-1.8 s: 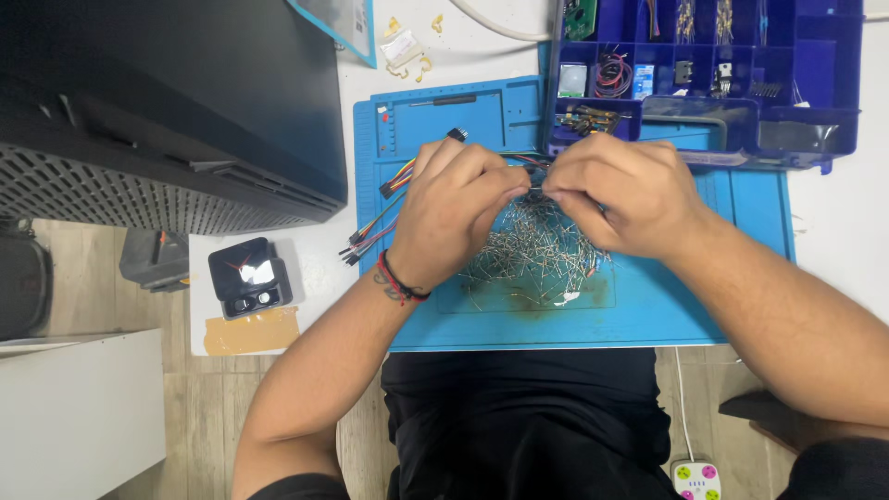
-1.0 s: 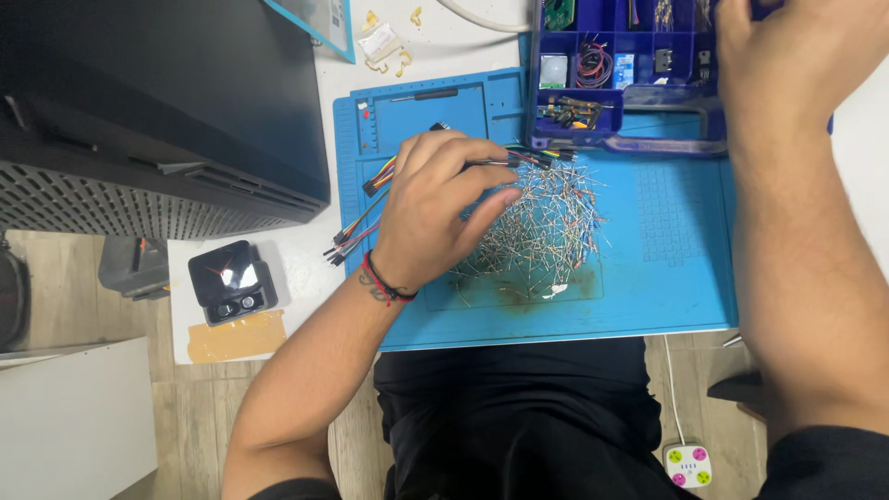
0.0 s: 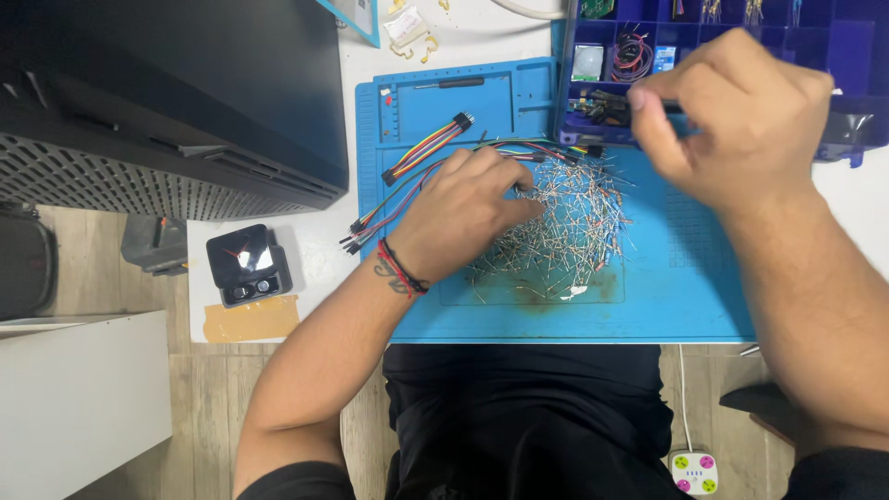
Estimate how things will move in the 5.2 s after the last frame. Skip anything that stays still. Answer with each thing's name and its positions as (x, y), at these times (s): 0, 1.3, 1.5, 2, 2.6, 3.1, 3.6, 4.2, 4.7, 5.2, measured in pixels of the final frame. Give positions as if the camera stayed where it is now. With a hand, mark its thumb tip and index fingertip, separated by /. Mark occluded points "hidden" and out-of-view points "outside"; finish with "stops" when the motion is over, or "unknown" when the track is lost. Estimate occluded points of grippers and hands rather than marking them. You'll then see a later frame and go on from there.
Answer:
left hand: (522, 212)/(539, 212) (545, 202)/(531, 188) (542, 198)/(531, 192) (539, 195)/(549, 187) (542, 196)/(553, 189) (543, 201)/(554, 193) (543, 199)/(555, 189) (543, 200)/(551, 193) (541, 196)/(548, 190) (529, 189)/(522, 197)
right hand: (641, 76)/(658, 100) (552, 197)/(560, 187) (551, 199)/(556, 188) (558, 184)/(560, 190) (554, 192)/(558, 195) (558, 189)/(563, 195) (552, 188)/(571, 195) (554, 191)/(574, 201) (552, 184)/(562, 191) (553, 178)/(563, 180)

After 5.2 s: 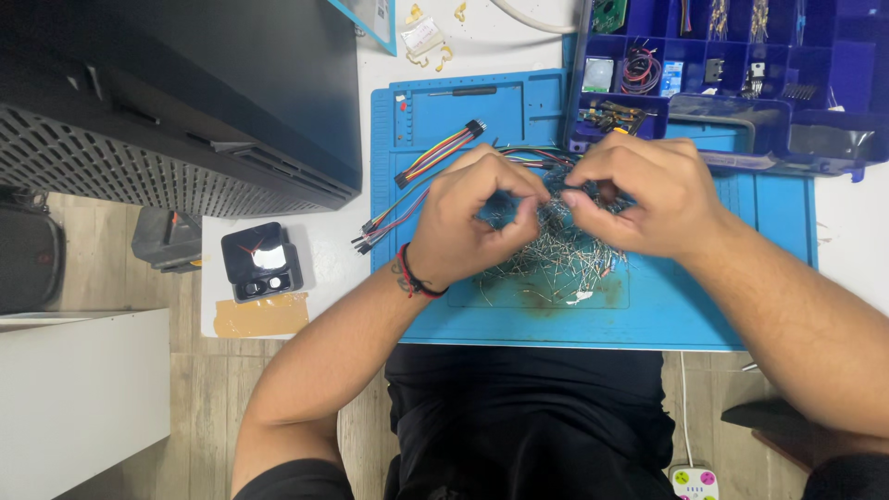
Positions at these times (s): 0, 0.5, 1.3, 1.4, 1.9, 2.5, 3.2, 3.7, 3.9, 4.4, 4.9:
small resistor with wire leads: (553, 196) (561, 189) (559, 189) (560, 191) (562, 196) (575, 166) hidden hidden hidden hidden hidden
left hand: (540, 193)/(534, 201) (550, 191)/(557, 185) (546, 187)/(555, 180) (547, 188)/(556, 182) (549, 194)/(556, 188) (549, 188)/(550, 157) (550, 184)/(546, 169) (503, 205)/(536, 188) (517, 227)/(547, 210) (534, 215)/(531, 220) (528, 203)/(512, 213)
right hand: (563, 184)/(572, 186) (562, 185)/(570, 180) (565, 183)/(568, 187) (565, 185)/(569, 188) (563, 191)/(570, 194) (591, 161)/(596, 165) (756, 1)/(783, 32) (698, 65)/outside (773, 58)/(826, 78) (592, 174)/(592, 164) (563, 231)/(542, 213)

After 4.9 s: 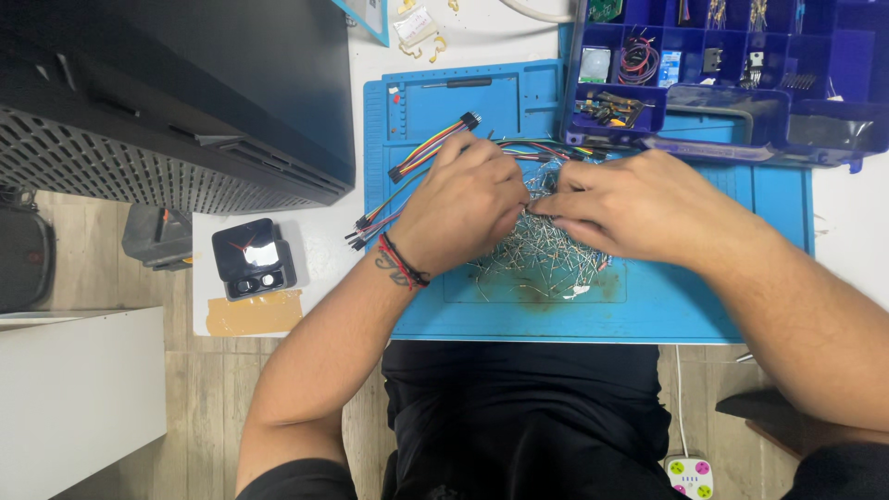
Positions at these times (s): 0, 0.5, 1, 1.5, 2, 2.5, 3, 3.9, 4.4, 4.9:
small resistor with wire leads: hidden hidden (547, 197) (556, 181) (550, 190) (548, 186) (550, 195) hidden hidden hidden
left hand: (524, 196)/(508, 206) (513, 200)/(512, 197) (538, 209)/(550, 188) (533, 184)/(547, 139) (536, 190)/(552, 177) (538, 187)/(553, 176) (544, 189)/(557, 185) (429, 147)/(480, 235) (456, 159)/(497, 257) (349, 150)/(552, 118)
right hand: (559, 225)/(539, 207) (554, 216)/(557, 216) (558, 194)/(560, 193) (563, 184)/(553, 172) (555, 195)/(555, 181) (555, 184)/(556, 186) (556, 189)/(557, 193) (560, 201)/(546, 169) (557, 204)/(523, 173) (583, 165)/(603, 129)

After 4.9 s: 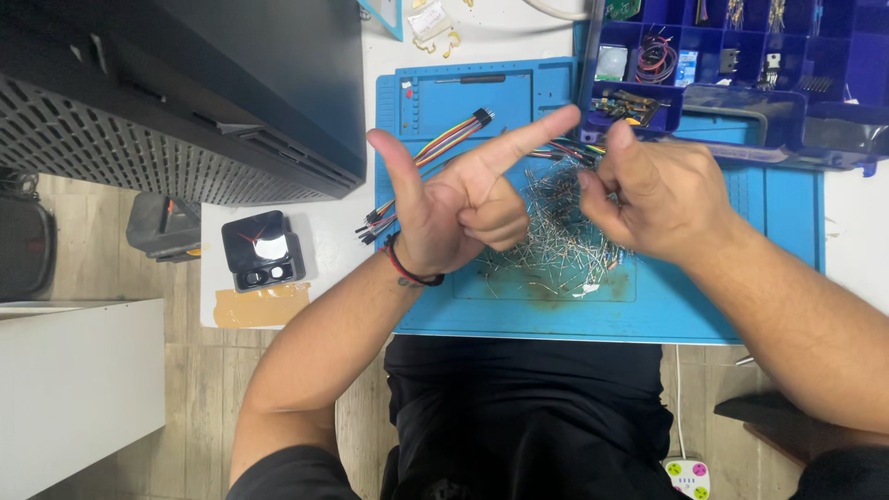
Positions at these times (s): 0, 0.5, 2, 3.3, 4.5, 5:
left hand: (370, 142)/(571, 116) (375, 155)/(577, 133) (352, 144)/(519, 61) (335, 138)/(474, 47) (553, 182)/(566, 169) (556, 177)/(567, 169)
right hand: (597, 164)/(623, 127) (572, 189)/(579, 115) (567, 184)/(565, 100) (558, 228)/(516, 214) (576, 171)/(581, 161) (568, 180)/(583, 168)

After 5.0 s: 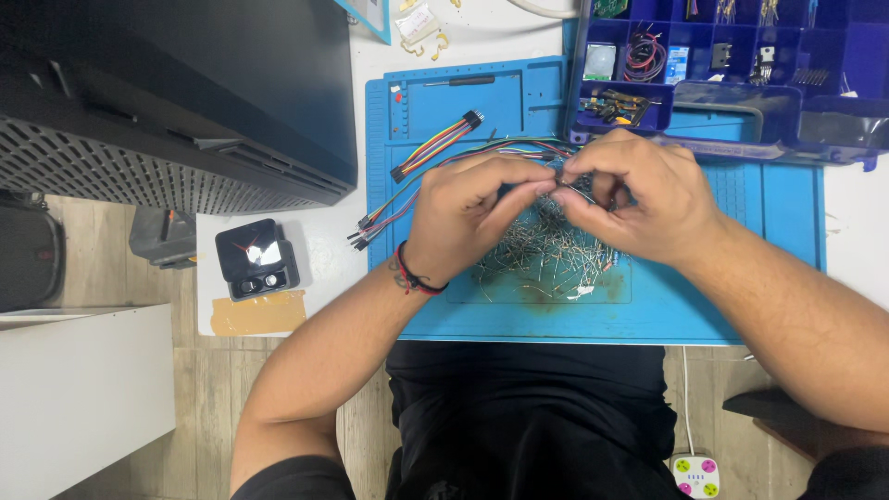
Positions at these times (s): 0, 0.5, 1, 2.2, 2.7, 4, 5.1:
small resistor with wire leads: (558, 182) (560, 180) (560, 184) (555, 193) (562, 198) stops
left hand: (543, 181)/(554, 173) (546, 187)/(553, 174) (547, 187)/(562, 184) (548, 198)/(551, 192) (546, 203)/(545, 189) (555, 215)/(551, 207) (556, 196)/(564, 191)
right hand: (558, 183)/(572, 171) (567, 166)/(573, 176) (563, 175)/(569, 181) (562, 186)/(567, 191) (562, 192)/(574, 194) (565, 197)/(578, 198) (559, 195)/(571, 199)

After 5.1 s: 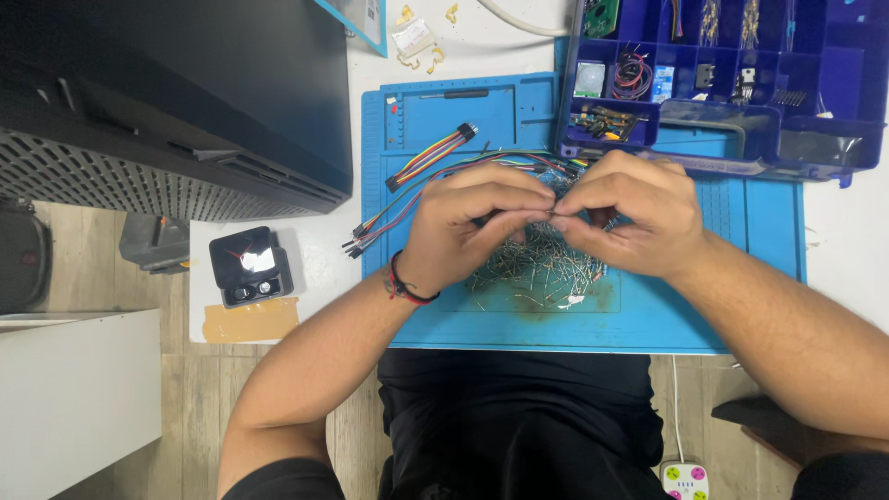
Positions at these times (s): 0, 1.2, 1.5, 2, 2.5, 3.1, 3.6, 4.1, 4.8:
small resistor with wire leads: (551, 211) (556, 201) (555, 203) (550, 193) (547, 198) (549, 199) (550, 213) (552, 202) (552, 205)
left hand: (545, 210)/(552, 205) (543, 206)/(547, 201) (553, 206)/(555, 195) (541, 198)/(545, 186) (536, 191)/(546, 188) (541, 199)/(548, 193) (543, 210)/(543, 207) (540, 201)/(547, 195) (543, 208)/(551, 201)
right hand: (549, 209)/(560, 212) (559, 195)/(571, 192) (557, 187)/(559, 190) (556, 180)/(562, 187) (549, 193)/(554, 189) (554, 192)/(559, 196) (550, 210)/(557, 215) (556, 199)/(560, 202) (557, 195)/(554, 199)

